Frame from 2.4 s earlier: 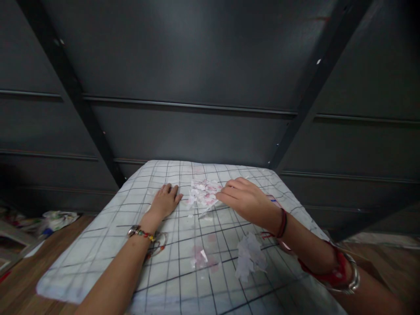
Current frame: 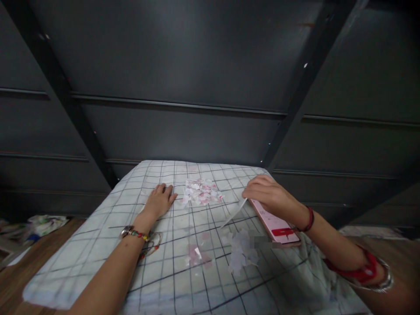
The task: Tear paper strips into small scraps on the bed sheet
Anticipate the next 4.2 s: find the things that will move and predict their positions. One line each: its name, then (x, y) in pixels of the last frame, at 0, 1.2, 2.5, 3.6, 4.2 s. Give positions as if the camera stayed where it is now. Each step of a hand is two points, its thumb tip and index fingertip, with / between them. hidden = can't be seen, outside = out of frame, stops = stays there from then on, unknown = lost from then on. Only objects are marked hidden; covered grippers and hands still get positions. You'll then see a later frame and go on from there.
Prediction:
clear plastic ruler: (234, 213) (234, 191) (237, 189) (233, 199) (226, 205)
right hand: (249, 192)/(241, 200) (248, 184)/(240, 186) (250, 184)/(244, 187) (249, 191)/(241, 196) (247, 200)/(239, 205)

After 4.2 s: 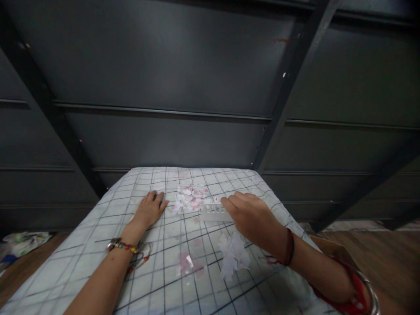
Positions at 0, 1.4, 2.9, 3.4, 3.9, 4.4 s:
clear plastic ruler: (215, 211) (217, 227) (192, 207) (194, 206) (197, 206) (202, 217)
right hand: (235, 204)/(228, 210) (240, 227)/(230, 235) (205, 200)/(202, 204) (207, 199)/(202, 201) (209, 200)/(205, 202) (216, 206)/(212, 214)

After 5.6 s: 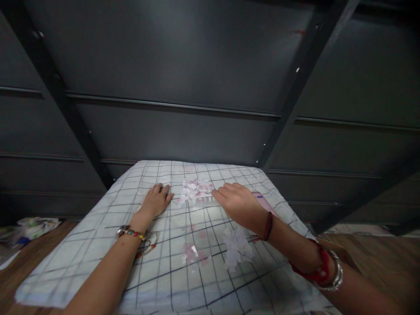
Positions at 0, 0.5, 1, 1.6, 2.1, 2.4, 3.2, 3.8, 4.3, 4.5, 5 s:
clear plastic ruler: (207, 200) (215, 201) (222, 207) (220, 199) (201, 200) (201, 198) (206, 194) (206, 197) (213, 193) (209, 195) (211, 196)
right hand: (221, 194)/(218, 200) (230, 193)/(225, 200) (236, 194)/(230, 199) (237, 187)/(226, 191) (212, 193)/(208, 194) (213, 192)/(208, 194) (217, 190)/(211, 192) (220, 191)/(213, 193) (224, 189)/(218, 190) (221, 191)/(215, 193) (225, 191)/(218, 194)

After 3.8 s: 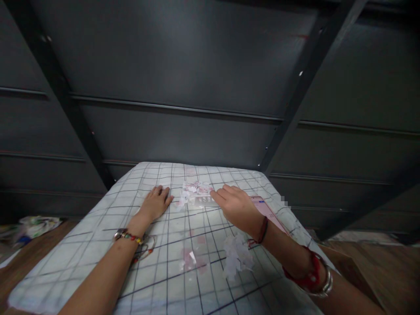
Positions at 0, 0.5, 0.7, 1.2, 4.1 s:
clear plastic ruler: (205, 201) (212, 197) (208, 199) (211, 201) (227, 212)
right hand: (220, 195)/(212, 197) (223, 193)/(217, 195) (221, 196)/(214, 198) (224, 196)/(217, 198) (244, 198)/(238, 205)

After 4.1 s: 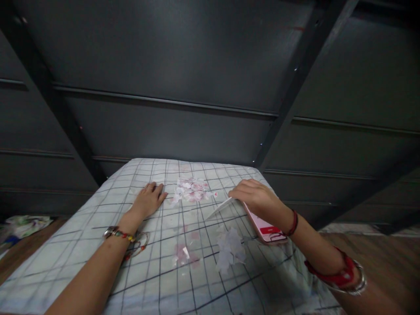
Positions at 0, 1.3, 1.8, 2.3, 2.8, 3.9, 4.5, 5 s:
clear plastic ruler: (220, 208) (198, 207) (196, 211) (204, 218) (196, 214) (190, 199) (196, 201) (201, 200)
small white paper scraps: hidden hidden hidden hidden hidden (179, 208) (181, 211) (188, 213)
right hand: (237, 194)/(231, 201) (213, 197)/(204, 202) (215, 201)/(206, 206) (230, 212)/(218, 219) (217, 206)/(208, 213) (205, 192)/(198, 196) (213, 193)/(206, 199) (214, 189)/(207, 194)

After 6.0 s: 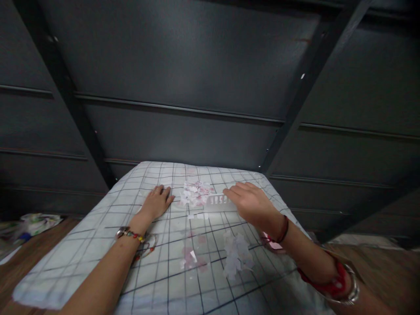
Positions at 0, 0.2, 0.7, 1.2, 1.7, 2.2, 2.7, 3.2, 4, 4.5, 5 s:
clear plastic ruler: (218, 203) (211, 199) (204, 198) (205, 203) (197, 207) (214, 205) (224, 215) (237, 217) (234, 211) (239, 225) (233, 221)
small white paper scraps: (197, 216) (197, 216) (197, 216) (197, 216) (199, 219) (214, 230) (220, 234) (232, 236) (232, 229) hidden hidden
right hand: (234, 194)/(223, 197) (226, 192)/(218, 196) (221, 194)/(213, 197) (220, 196)/(215, 200) (209, 196)/(206, 199) (232, 192)/(223, 198) (238, 198)/(231, 204) (253, 201)/(248, 211) (254, 196)/(245, 202) (258, 206)/(247, 216) (257, 210)/(241, 213)

